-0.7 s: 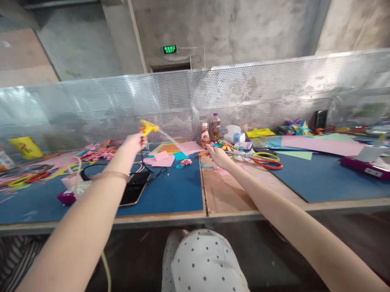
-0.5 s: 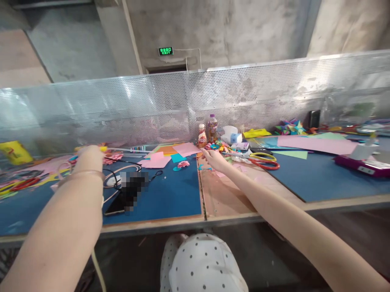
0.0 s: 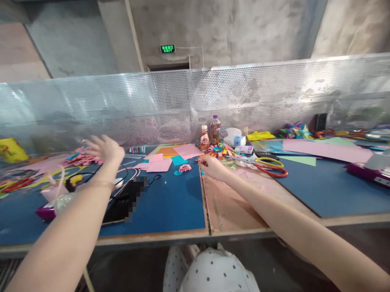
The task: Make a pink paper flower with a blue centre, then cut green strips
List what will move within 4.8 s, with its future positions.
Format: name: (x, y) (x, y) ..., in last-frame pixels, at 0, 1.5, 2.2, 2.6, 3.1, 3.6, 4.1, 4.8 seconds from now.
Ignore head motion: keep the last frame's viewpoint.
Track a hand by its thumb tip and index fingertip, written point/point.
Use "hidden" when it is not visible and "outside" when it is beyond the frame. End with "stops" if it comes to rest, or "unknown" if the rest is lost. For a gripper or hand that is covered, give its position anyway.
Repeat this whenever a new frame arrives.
pink paper flower ring: (185, 168) (185, 168) (185, 168) (185, 168) (191, 170) (194, 176) (199, 207) (199, 206)
blue paper circle: (177, 173) hidden hidden hidden hidden hidden (201, 195) (200, 201)
left hand: (128, 143)/(126, 139) (173, 174)/(175, 176) (178, 164)/(179, 166) (183, 163)/(183, 166) (189, 166)/(186, 170) (191, 170)/(190, 172) (200, 193)/(198, 196) (200, 195)/(198, 197)
right hand: (200, 164)/(200, 169) (191, 178)/(192, 178) (195, 170)/(193, 171) (204, 167)/(200, 167) (206, 165)/(204, 166) (210, 165)/(206, 165) (219, 197)/(218, 206) (218, 203)/(205, 202)

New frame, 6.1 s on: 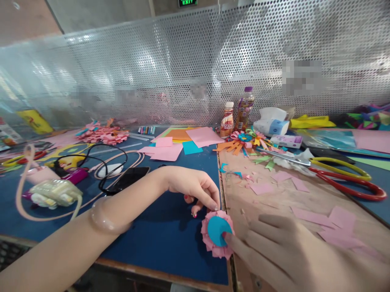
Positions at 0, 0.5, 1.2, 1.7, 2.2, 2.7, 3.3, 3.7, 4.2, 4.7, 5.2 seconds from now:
pink paper flower ring: (218, 234) (217, 235) (224, 188) (230, 192) (234, 193) (234, 196) (235, 196) (236, 194) (240, 176) (242, 179) (239, 175)
blue paper circle: (219, 230) (219, 231) (225, 182) (230, 186) (233, 188) (233, 190) (234, 192) (234, 188) (240, 177) (241, 179) (238, 175)
left hand: (220, 213)/(216, 214) (220, 213)/(216, 214) (219, 178)/(217, 182) (223, 182)/(222, 186) (225, 182)/(225, 186) (228, 184)/(223, 189) (228, 184)/(225, 189) (228, 182)/(225, 188) (226, 186)/(232, 173) (234, 179)/(233, 170) (232, 174)/(228, 164)
right hand: (249, 260)/(224, 239) (245, 244)/(229, 236) (246, 204)/(248, 186) (252, 198)/(247, 188) (250, 197)/(241, 189) (247, 200)/(239, 192) (251, 200)/(239, 197) (252, 196)/(242, 191) (247, 175)/(243, 176) (248, 168)/(238, 169) (250, 168)/(239, 163)

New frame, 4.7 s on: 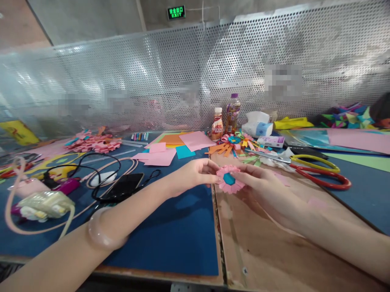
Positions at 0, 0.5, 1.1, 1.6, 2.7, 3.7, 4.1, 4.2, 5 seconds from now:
pink paper flower ring: (230, 178) (227, 175) (227, 175) (229, 176) (219, 193) (220, 191) stops
blue paper circle: (229, 178) (227, 175) (226, 175) (229, 176) (218, 191) (219, 188) (219, 184) stops
left hand: (222, 180)/(222, 172) (220, 174)/(218, 166) (219, 174)/(220, 163) (213, 152)/(222, 165) (219, 178)/(224, 169) (220, 176)/(224, 169) (219, 173)/(223, 168) stops
right hand: (234, 169)/(226, 170) (235, 168)/(227, 164) (235, 168)/(231, 161) (236, 177)/(237, 153) (229, 203)/(226, 198) (233, 199)/(228, 196) (234, 196)/(228, 195) (234, 196)/(229, 196) (233, 195)/(227, 193)

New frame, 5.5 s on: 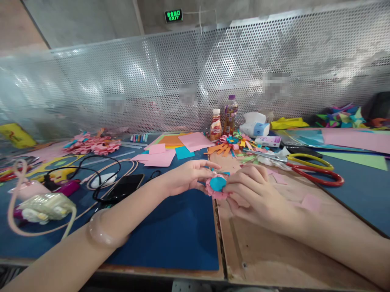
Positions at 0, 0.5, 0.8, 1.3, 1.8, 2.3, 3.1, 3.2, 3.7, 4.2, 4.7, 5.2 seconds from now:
pink paper flower ring: (218, 187) (218, 186) (219, 185) (221, 184) (222, 184) (222, 185) (222, 184) (222, 184) (222, 181) (225, 177) (227, 180) (228, 181)
blue paper circle: (218, 184) (218, 183) (219, 181) (221, 180) (221, 180) (220, 181) (222, 180) (222, 180) (223, 177) (226, 175) stops
left hand: (217, 174)/(222, 169) (218, 174)/(223, 169) (217, 172)/(223, 169) (218, 175)/(223, 169) (219, 174)/(223, 169) (220, 175)/(223, 170) (219, 175)/(222, 169) (219, 174)/(222, 169) (218, 172)/(221, 168) (219, 183)/(222, 171) (219, 178)/(223, 174) (217, 179)/(227, 163)
right hand: (231, 194)/(225, 194) (232, 194)/(226, 194) (232, 193)/(225, 189) (231, 193)/(224, 184) (230, 192)/(225, 187) (230, 194)/(226, 190) (233, 191)/(229, 188) (233, 190)/(230, 188) (233, 187)/(232, 185) (237, 184)/(236, 181) (238, 189)/(235, 183) (238, 190)/(236, 186)

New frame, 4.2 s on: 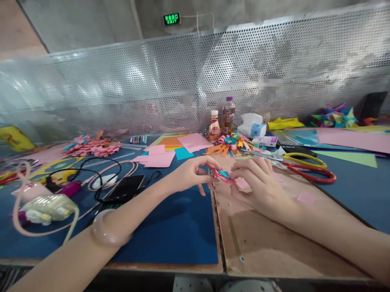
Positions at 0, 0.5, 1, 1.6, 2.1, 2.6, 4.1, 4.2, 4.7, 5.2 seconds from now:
left hand: (218, 181)/(220, 170) (217, 177)/(221, 173) (215, 178)/(225, 163) (216, 175)/(222, 170) (215, 173)/(222, 171) (217, 172)/(224, 169) (215, 172)/(218, 170) (215, 172)/(220, 169) (217, 174)/(223, 170) (217, 175)/(224, 170)

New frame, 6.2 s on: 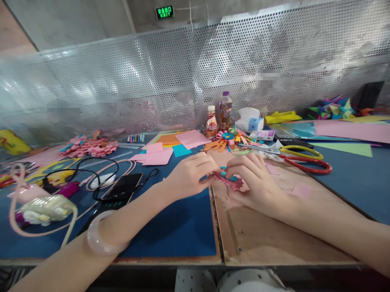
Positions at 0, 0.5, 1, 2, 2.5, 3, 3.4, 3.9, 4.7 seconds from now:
blue paper circle: (227, 175) (228, 175) (226, 172) (230, 178) (229, 182) (229, 184) (229, 184) (228, 182) (230, 179)
left hand: (219, 176)/(221, 176) (217, 176)/(221, 175) (220, 173)/(224, 172) (219, 176)/(221, 176) (220, 179)/(221, 179) (220, 181)/(220, 178) (220, 177)/(220, 176) (213, 168)/(216, 165) (218, 179)/(225, 171)
right hand: (230, 181)/(228, 179) (229, 180)/(227, 177) (232, 182)/(228, 179) (237, 178)/(227, 175) (237, 182)/(225, 178) (235, 184)/(225, 181) (236, 185)/(225, 180) (235, 183)/(225, 179) (235, 180)/(226, 177)

